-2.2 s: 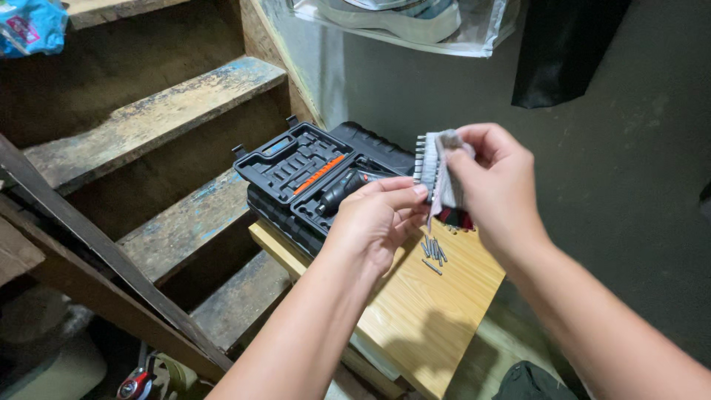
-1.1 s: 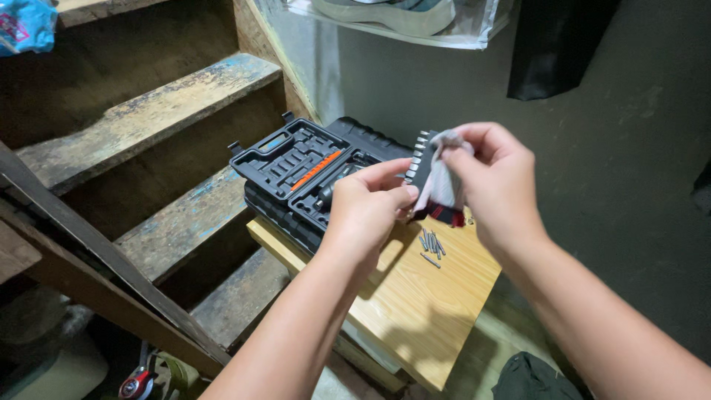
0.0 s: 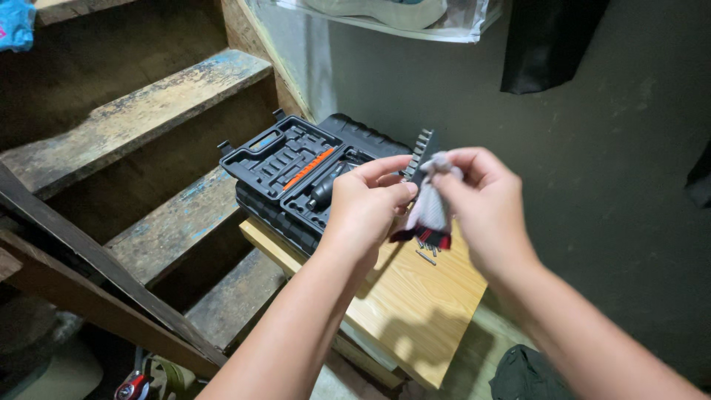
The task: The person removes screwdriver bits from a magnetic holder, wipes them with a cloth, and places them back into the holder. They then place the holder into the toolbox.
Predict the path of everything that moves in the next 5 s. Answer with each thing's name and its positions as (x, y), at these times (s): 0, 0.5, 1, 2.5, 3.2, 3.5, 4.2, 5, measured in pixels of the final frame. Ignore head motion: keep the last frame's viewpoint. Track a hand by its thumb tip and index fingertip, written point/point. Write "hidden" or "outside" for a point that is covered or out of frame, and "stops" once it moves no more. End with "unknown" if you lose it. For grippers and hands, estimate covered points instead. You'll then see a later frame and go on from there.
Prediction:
black bit holder strip with screwdriver bits: (418, 159) (433, 162) (417, 171) (405, 186) (402, 193) (410, 170) (412, 165) (386, 167)
gray cloth with red and black trim: (429, 206) (440, 194) (430, 199) (423, 212) (420, 214) (427, 199) (423, 193) (430, 162)
left hand: (414, 189)/(413, 161) (412, 181)/(412, 171) (415, 154)/(412, 152) (409, 160)/(409, 162) (411, 158)/(411, 158) (396, 140)/(405, 136) (396, 182)/(394, 180) (371, 177)/(375, 171)
right hand: (438, 173)/(437, 162) (444, 156)/(427, 149) (434, 162)/(426, 159) (424, 171)/(415, 173) (417, 177)/(412, 177) (430, 159)/(417, 162) (429, 154)/(419, 153) (431, 153)/(425, 134)

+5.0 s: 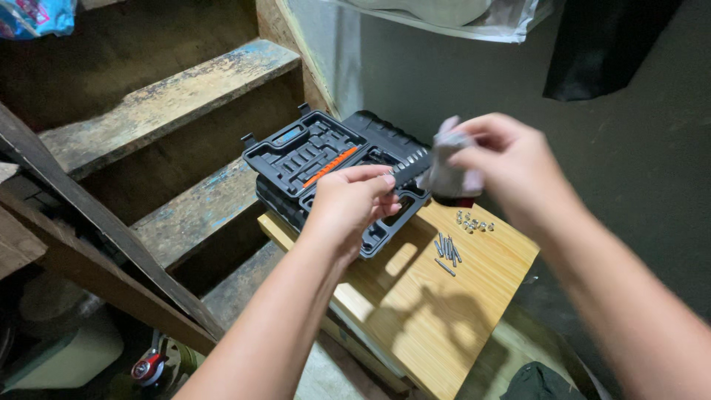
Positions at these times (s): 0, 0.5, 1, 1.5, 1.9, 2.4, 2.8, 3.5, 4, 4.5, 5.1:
black bit holder strip with screwdriver bits: (407, 169) (403, 183) (406, 193) (407, 180) (413, 171) (419, 172) (421, 166) (409, 166) (405, 169) (412, 166) (407, 175)
gray cloth with red and black trim: (453, 167) (418, 173) (429, 195) (433, 181) (458, 184) (454, 185) (450, 179) (434, 177) (430, 178) (461, 181) (404, 203)
left hand: (390, 179)/(394, 173) (390, 188)/(395, 183) (393, 197)/(401, 189) (398, 185)/(405, 177) (384, 186)/(394, 171) (396, 187)/(402, 167) (394, 174)/(406, 173) (393, 170)/(405, 173) (391, 175)/(401, 175) (387, 179)/(398, 174) (399, 189)/(410, 181)
right hand: (455, 158)/(451, 137) (424, 176)/(413, 163) (433, 177)/(424, 166) (438, 169)/(428, 157) (467, 161)/(459, 155) (456, 152)/(441, 151) (459, 144)/(455, 136) (437, 157)/(429, 142) (432, 160)/(423, 148) (463, 151)/(456, 141) (405, 184)/(400, 174)

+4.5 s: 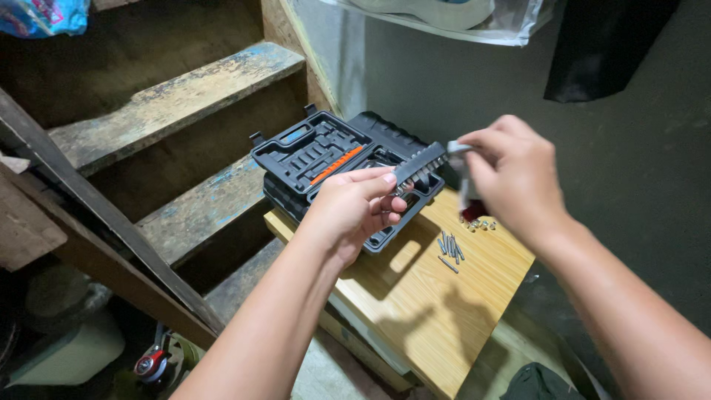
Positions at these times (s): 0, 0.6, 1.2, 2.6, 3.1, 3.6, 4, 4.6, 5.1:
black bit holder strip with screwdriver bits: (418, 166) (413, 174) (409, 184) (387, 202) (389, 227) (382, 202) (372, 194) (376, 201) (376, 201)
gray cloth with red and black trim: (465, 181) (410, 201) (435, 204) (507, 265) (471, 287) stops
left hand: (393, 178)/(403, 173) (405, 188)/(415, 180) (404, 183)/(414, 178) (361, 207)/(373, 209) (374, 233)/(379, 227) (365, 216)/(370, 206) (350, 209)/(354, 201) (360, 215)/(354, 203) (359, 213)/(356, 205)
right hand: (468, 151)/(462, 142) (413, 182)/(407, 173) (433, 169)/(427, 161) (515, 242)/(516, 234) (442, 226)/(434, 238) (397, 189)/(399, 184) (388, 187)/(391, 180) (396, 193)/(395, 186) (397, 201)/(392, 190)

